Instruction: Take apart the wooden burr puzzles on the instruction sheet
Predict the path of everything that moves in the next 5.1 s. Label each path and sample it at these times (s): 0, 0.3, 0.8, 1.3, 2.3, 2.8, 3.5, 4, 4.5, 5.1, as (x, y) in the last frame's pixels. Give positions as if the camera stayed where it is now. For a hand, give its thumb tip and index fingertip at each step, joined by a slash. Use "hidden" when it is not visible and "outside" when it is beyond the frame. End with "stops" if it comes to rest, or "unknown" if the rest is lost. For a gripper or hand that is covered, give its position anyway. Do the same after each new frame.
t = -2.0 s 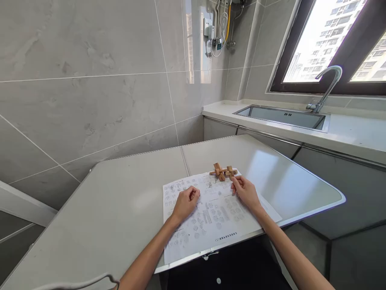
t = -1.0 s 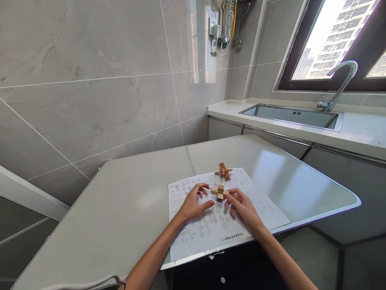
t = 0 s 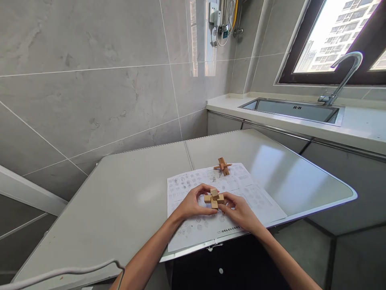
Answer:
light wooden burr puzzle: (214, 198) (215, 197) (215, 197) (215, 198) (214, 191) (216, 191) (207, 187) (206, 188) (206, 187) (209, 194)
left hand: (218, 215)/(216, 193) (220, 212)/(216, 192) (220, 211)/(217, 192) (220, 211)/(217, 194) (209, 198)/(205, 179) (215, 196)/(214, 194) (195, 183)/(193, 186) (203, 192)/(197, 193) (212, 196)/(202, 178) (216, 205)/(211, 186)
right hand: (217, 203)/(215, 201) (219, 203)/(216, 200) (221, 202)/(217, 197) (223, 201)/(219, 196) (225, 198)/(223, 194) (225, 198)/(223, 194) (224, 197)/(225, 198) stops

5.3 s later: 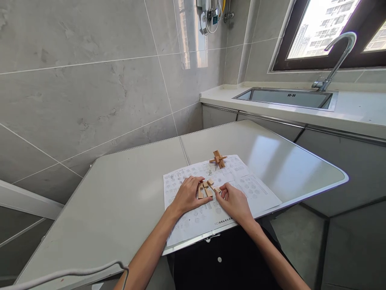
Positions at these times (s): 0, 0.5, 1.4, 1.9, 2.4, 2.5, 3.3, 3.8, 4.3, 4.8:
light wooden burr puzzle: (205, 189) (205, 189) (178, 174) (173, 173) stops
brown wooden cross burr puzzle: (218, 160) (218, 160) (218, 160) (218, 160) (218, 160) (218, 160) (218, 160) (217, 159) (203, 181) (203, 187)
left hand: (212, 201)/(207, 181) (214, 202)/(207, 182) (187, 176)/(179, 169) (180, 176)/(173, 168) (181, 176)/(171, 164) (182, 175)/(174, 164) (198, 186)/(196, 191) (200, 187)/(197, 193) (210, 199)/(200, 170) (212, 201)/(204, 176)
right hand: (217, 192)/(221, 193) (213, 192)/(215, 193) (216, 193)/(214, 195) (216, 193)/(215, 195) (217, 193)/(215, 197) (217, 193)/(215, 196) (222, 161)/(224, 170) (218, 154)/(224, 162) (209, 176)/(215, 190) (209, 181)/(213, 190)

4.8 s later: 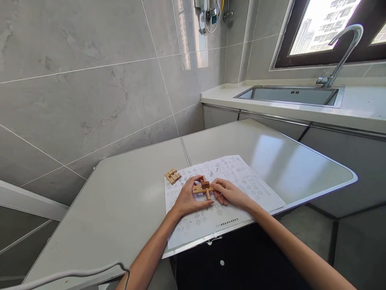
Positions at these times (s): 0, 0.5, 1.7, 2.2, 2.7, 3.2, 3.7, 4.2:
brown wooden cross burr puzzle: (204, 188) (205, 189) (206, 186) (207, 185) (212, 178) (210, 182) (210, 183) (207, 183)
left hand: (213, 203)/(205, 177) (213, 204)/(205, 179) (215, 202)/(208, 177) (215, 201)/(207, 177) (207, 186)/(206, 195) (207, 187)/(206, 198) (205, 188)/(207, 195) (208, 194)/(207, 175)
right hand: (210, 182)/(214, 191) (211, 183)/(211, 188) (215, 182)/(216, 187) (215, 182)/(216, 186) (219, 178)/(220, 183) (217, 181)/(216, 183) stops

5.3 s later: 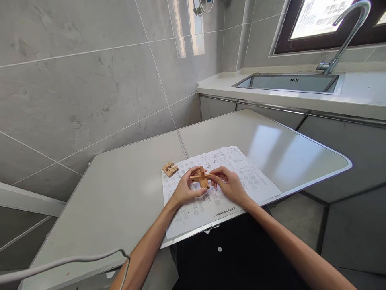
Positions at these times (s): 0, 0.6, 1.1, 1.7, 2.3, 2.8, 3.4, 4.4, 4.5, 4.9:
brown wooden cross burr puzzle: (201, 178) (205, 181) (200, 178) (199, 175) (200, 174) (202, 178) (203, 181) (209, 178) stops
left hand: (207, 190)/(204, 169) (210, 192)/(205, 167) (206, 188)/(197, 164) (203, 182)/(192, 161) (204, 182)/(195, 164) (205, 185)/(204, 170) (207, 185)/(204, 174) (198, 175)/(198, 178) (198, 175)/(198, 178) (196, 175)/(194, 180)
right hand: (211, 177)/(211, 177) (210, 180)/(205, 168) (220, 166)/(217, 162) (206, 185)/(207, 169) (208, 178)/(208, 166) (210, 178)/(209, 181) (211, 179)/(208, 183) (220, 174)/(221, 179) (220, 173)/(220, 178) (216, 170)/(217, 170)

